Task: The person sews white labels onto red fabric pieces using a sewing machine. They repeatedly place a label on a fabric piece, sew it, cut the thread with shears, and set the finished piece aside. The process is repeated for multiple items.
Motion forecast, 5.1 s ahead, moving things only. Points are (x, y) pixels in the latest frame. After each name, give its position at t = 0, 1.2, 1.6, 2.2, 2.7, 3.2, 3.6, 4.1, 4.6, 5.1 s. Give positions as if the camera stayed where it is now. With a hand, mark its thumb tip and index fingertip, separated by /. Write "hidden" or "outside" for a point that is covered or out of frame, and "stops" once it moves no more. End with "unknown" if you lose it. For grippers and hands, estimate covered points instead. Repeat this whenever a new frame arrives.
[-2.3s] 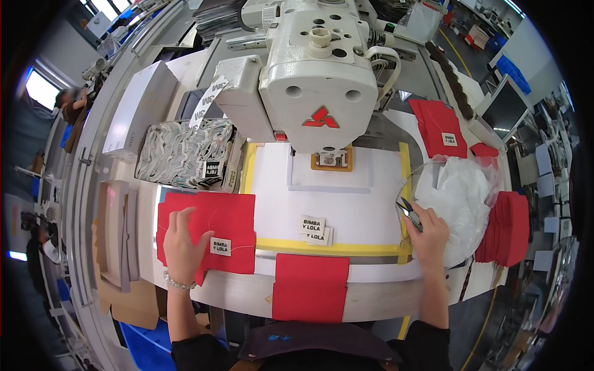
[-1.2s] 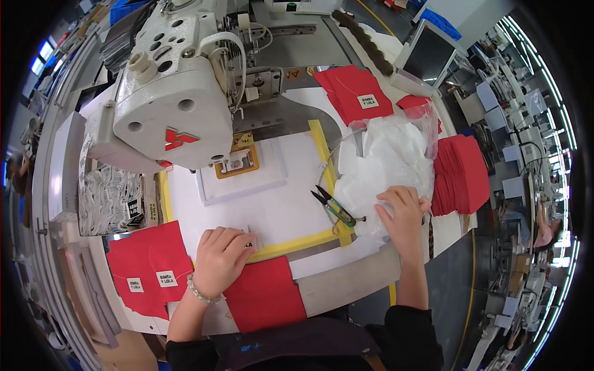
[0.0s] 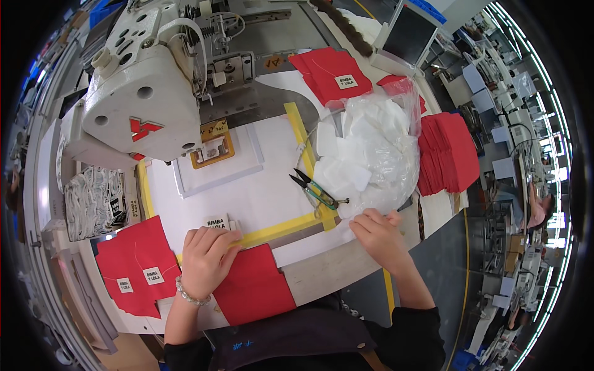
small white backing sheet: hidden (377, 228) (286, 270) (254, 257) (244, 239) (231, 178) (228, 168) (217, 154) stops
left hand: (236, 247)/(236, 236) (242, 248)/(244, 231) (272, 268)/(272, 249) (243, 256)/(244, 253) (234, 250)/(235, 235) (232, 216)/(228, 180) (234, 210)/(225, 172) (234, 210)/(218, 176) (247, 186)/(229, 152) (241, 186)/(232, 155)
right hand: (359, 233)/(355, 226) (366, 220)/(366, 221) (296, 266)/(294, 266) (274, 272)/(269, 251) (268, 233)/(262, 232) (252, 176)/(242, 170) (250, 183)/(240, 165) (248, 179)/(240, 159) (248, 178)/(243, 162) (255, 184)/(246, 163)

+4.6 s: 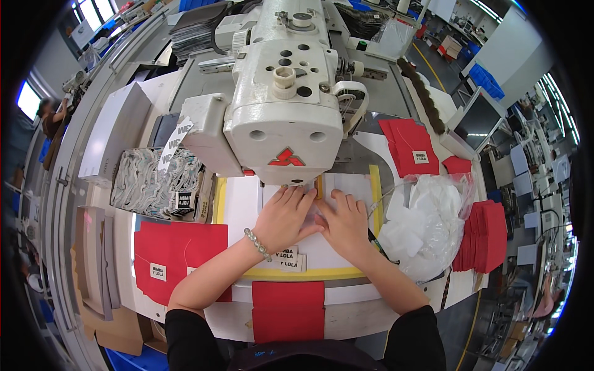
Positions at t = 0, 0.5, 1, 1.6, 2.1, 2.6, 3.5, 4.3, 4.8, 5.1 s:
red fabric piece: (289, 311) (289, 311) (289, 311) (292, 316) (303, 307) (365, 232) (352, 210) (300, 198) stops
left hand: (318, 226)/(311, 191) (312, 224)/(313, 195) (304, 298)/(309, 293) (296, 301)/(300, 297) (310, 323)/(321, 319) (345, 274)/(359, 260) (308, 234)/(316, 225) (266, 215)/(270, 207) (271, 227)/(267, 208) (270, 227)/(266, 206)
right hand: (319, 218)/(320, 204) (324, 226)/(324, 206) (369, 250)/(373, 242) (364, 270)/(364, 265) (321, 336)/(323, 321) (379, 252)/(392, 221) (362, 229)/(382, 194) (338, 210)/(327, 202) stops

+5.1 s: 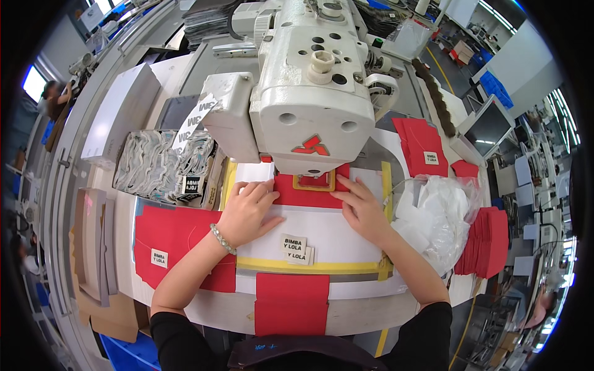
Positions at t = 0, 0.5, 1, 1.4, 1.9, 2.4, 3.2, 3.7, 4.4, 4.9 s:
white BIMBA Y LOLA label: (294, 244) (294, 244) (294, 244) (294, 244) (294, 244) (294, 244) (294, 244) (298, 244) (313, 210) (310, 183)
left hand: (278, 218)/(275, 196) (277, 218)/(275, 199) (276, 217)/(275, 202) (276, 218)/(274, 205) (274, 219)/(274, 205) (273, 220)/(276, 202) (279, 234)/(285, 218) (289, 248)/(288, 244) (303, 219)/(300, 214) (299, 203)/(307, 193)
right hand: (345, 206)/(335, 195) (345, 204)/(338, 194) (355, 215)/(348, 204) (351, 220)/(347, 207) (349, 203)/(347, 185) (346, 220)/(343, 199) (340, 229)/(342, 204) (336, 225)/(341, 202) (314, 215)/(312, 208) (318, 196)/(314, 188)

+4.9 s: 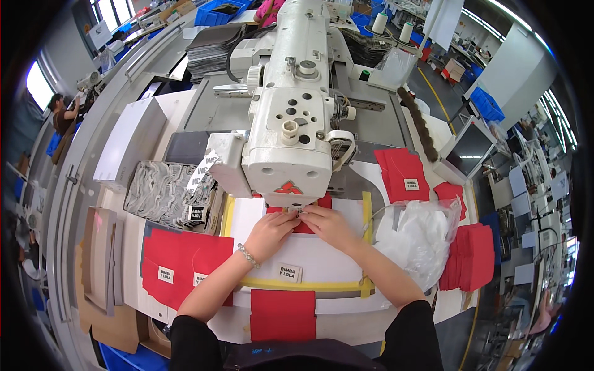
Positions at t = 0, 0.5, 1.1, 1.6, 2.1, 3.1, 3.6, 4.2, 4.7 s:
red fabric piece: (302, 221) (302, 221) (302, 221) (302, 221) (302, 221) (287, 221) (287, 222) (292, 222) (295, 222)
left hand: (290, 230)/(297, 222) (293, 235)/(297, 218) (297, 241)/(298, 219) (300, 243)/(298, 218) (305, 250)/(302, 227) (283, 237)/(277, 215) (287, 234)/(280, 209) (287, 231)/(279, 205) (290, 230)/(279, 205)
right hand: (307, 224)/(303, 217) (309, 223)/(305, 215) (309, 221)/(304, 213) (313, 225)/(309, 217) (313, 236)/(307, 223) (304, 234)/(297, 214) (305, 232)/(298, 215) (305, 232)/(296, 215) (314, 231)/(302, 216)

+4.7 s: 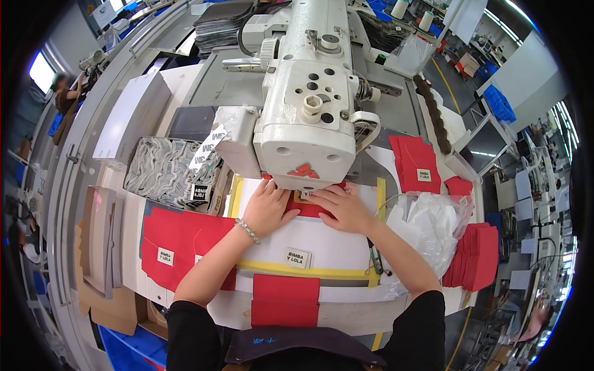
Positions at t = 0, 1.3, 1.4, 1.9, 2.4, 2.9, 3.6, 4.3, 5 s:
left hand: (297, 212)/(287, 186) (294, 212)/(288, 187) (294, 212)/(288, 187) (288, 204)/(283, 185) (289, 197)/(284, 181) (284, 202)/(280, 184) (279, 203)/(285, 195) (286, 206)/(297, 199) (284, 205)/(288, 197)

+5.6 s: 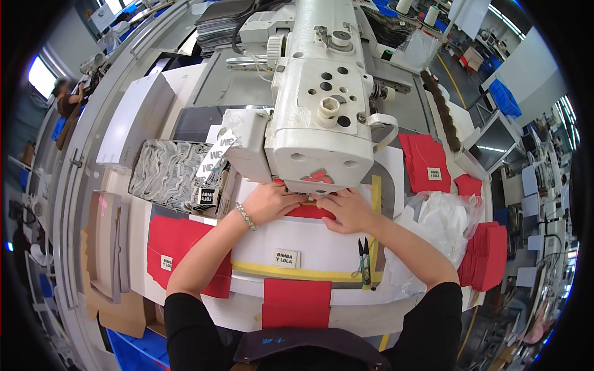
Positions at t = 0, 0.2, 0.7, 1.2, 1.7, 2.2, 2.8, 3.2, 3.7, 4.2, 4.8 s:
green and black thread snips: (365, 262) (365, 262) (365, 262) (365, 262) (365, 262) (365, 262) (365, 262) (372, 259) (378, 256) (380, 248) (308, 220)
red fabric piece: (308, 210) (306, 209) (306, 197) (306, 197) (312, 200) (314, 200) (316, 199) (333, 214) (275, 232) (254, 239) (252, 239)
white BIMBA Y LOLA label: (314, 195) (314, 195) (314, 195) (314, 195) (314, 195) (314, 195) (319, 194) (326, 228) (278, 251) (261, 254) (259, 255)
left hand: (296, 206)/(306, 198) (294, 206)/(303, 199) (288, 195)/(291, 189) (289, 195)/(289, 190) (291, 203)/(281, 177) (288, 207)/(283, 182) (301, 218)/(297, 209) (308, 231)/(316, 225) (277, 263)/(284, 258) (263, 271)/(269, 262) (260, 269)/(266, 260)
right hand: (325, 218)/(321, 206) (323, 218)/(318, 207) (334, 208)/(330, 201) (329, 201)/(331, 197) (340, 198)/(343, 193) (348, 216)/(344, 209) (347, 208)/(347, 209) (351, 250)/(347, 245) (372, 257)/(384, 252) (378, 248)/(381, 244) (310, 225)/(306, 214)

